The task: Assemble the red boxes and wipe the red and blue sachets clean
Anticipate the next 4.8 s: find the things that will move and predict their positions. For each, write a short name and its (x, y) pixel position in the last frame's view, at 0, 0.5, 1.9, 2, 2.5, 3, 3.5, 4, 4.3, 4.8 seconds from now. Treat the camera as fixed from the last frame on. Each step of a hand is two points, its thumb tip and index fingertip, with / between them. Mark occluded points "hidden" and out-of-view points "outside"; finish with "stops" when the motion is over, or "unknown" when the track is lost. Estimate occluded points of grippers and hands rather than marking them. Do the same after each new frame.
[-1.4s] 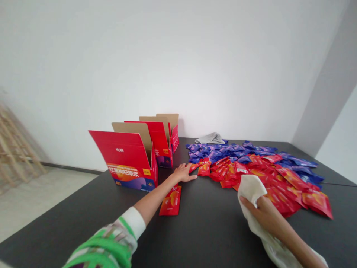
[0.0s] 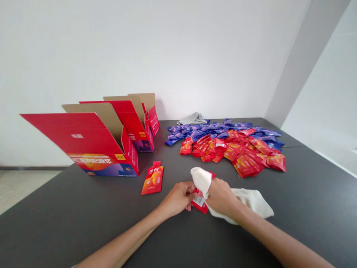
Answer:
white cloth: (237, 199) (240, 186) (244, 202) (233, 203) (242, 199) (241, 195) (241, 196) (242, 194) (242, 188) (239, 201)
red sachet: (201, 199) (206, 178) (201, 196) (206, 191) (201, 199) (163, 178) (166, 181) stops
red sachet: (186, 147) (186, 147) (186, 147) (186, 147) (186, 147) (186, 147) (186, 147) (188, 142) (191, 150) (201, 190)
left hand: (196, 195)/(196, 199) (194, 190)/(195, 196) (201, 209)/(200, 186) (201, 208)/(202, 191) (199, 205)/(196, 193) (169, 180)/(163, 168) (177, 163)/(174, 157) (192, 146)/(190, 142) (189, 163)/(191, 155) (198, 201)/(205, 190)
right hand: (209, 190)/(207, 187) (223, 162)/(224, 162) (211, 192)/(207, 187) (208, 195)/(204, 191) (218, 184)/(215, 180) (220, 172)/(224, 174) (220, 173)/(224, 175) (220, 171)/(225, 176) (222, 166)/(229, 174) (213, 177)/(219, 180)

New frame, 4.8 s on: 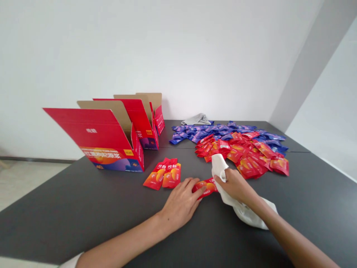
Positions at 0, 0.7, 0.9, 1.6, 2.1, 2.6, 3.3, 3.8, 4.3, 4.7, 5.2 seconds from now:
white cloth: (240, 201) (241, 194) (242, 193) (245, 175) (244, 157) (244, 157) (247, 177) (235, 205) (229, 205) (220, 205) (230, 216)
red sachet: (157, 176) (164, 168) (182, 161) (187, 154) (187, 156) (187, 156) (189, 164) (189, 226) (189, 237) (194, 204) (187, 206)
red sachet: (172, 175) (173, 172) (189, 168) (196, 152) (194, 150) (194, 150) (194, 152) (200, 205) (197, 178) stops
red sachet: (205, 188) (202, 183) (202, 183) (208, 158) (205, 155) stops
left hand: (201, 198)/(207, 189) (174, 187)/(169, 165) (192, 178)/(186, 159) (212, 172)/(213, 151) (187, 139)/(180, 128) unknown
right hand: (216, 177)/(222, 180) (222, 169)/(228, 177) (223, 167)/(229, 174) (231, 158)/(235, 168) (235, 160)/(236, 163) (235, 158)/(237, 163) (233, 159)/(234, 163) (206, 193)/(203, 189) (208, 198)/(202, 192) (203, 189)/(201, 189) (209, 208)/(205, 206)

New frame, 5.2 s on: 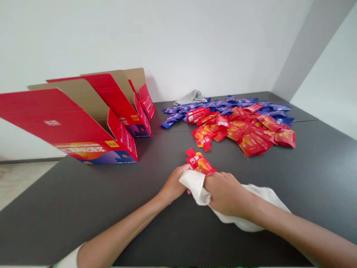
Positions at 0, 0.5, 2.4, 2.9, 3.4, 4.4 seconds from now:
white cloth: (237, 205) (242, 208) (225, 135) stops
red sachet: (189, 191) (223, 181) (164, 152) stops
pile of blue sachets: (223, 109) (223, 109) (221, 102) (216, 106) (219, 106) (216, 110)
left hand: (198, 176)/(198, 176) (198, 190)/(197, 188) (188, 111)/(181, 107) (189, 102)/(184, 102) (209, 106)/(207, 104) (204, 109)/(204, 107)

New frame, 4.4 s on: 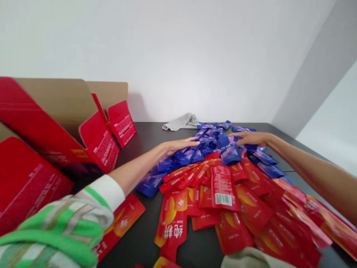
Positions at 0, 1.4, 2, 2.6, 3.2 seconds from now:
red sachet: (120, 223) (120, 223) (120, 223) (124, 212) hidden
red sachet: (165, 264) (165, 264) (165, 264) (178, 263) outside
red sachet: (173, 219) (173, 219) (173, 219) (140, 239) hidden
pile of red sachets: (243, 201) (252, 245) (253, 246) (238, 229) (262, 221)
pile of blue sachets: (215, 147) (255, 192) stops
blue sachet: hidden outside (229, 247) (237, 213) (310, 243)
left hand: (199, 144)/(198, 138) (179, 233)/(182, 166) unknown
right hand: (234, 146)/(224, 138) outside/(250, 238) outside/(228, 226) unknown

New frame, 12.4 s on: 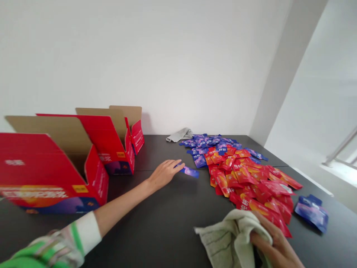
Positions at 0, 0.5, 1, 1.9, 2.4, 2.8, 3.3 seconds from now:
white cloth: (234, 238) (221, 244) (222, 252) (231, 251) (245, 242) (236, 237) (231, 232)
blue sachet: (189, 172) (186, 249) (180, 264) (187, 262) (164, 195) (157, 167) (158, 166)
left hand: (175, 171)/(185, 167) (171, 252)/(181, 223) (173, 255)/(186, 221) (182, 246)/(186, 248) (158, 184)/(160, 185) (156, 157)/(161, 155) (206, 173)/(202, 157)
right hand: (250, 232)/(241, 215) (214, 227)/(213, 214) (193, 248)/(193, 235) (194, 251)/(193, 240) (224, 216)/(225, 214) (219, 223)/(218, 212) (217, 227)/(214, 214)

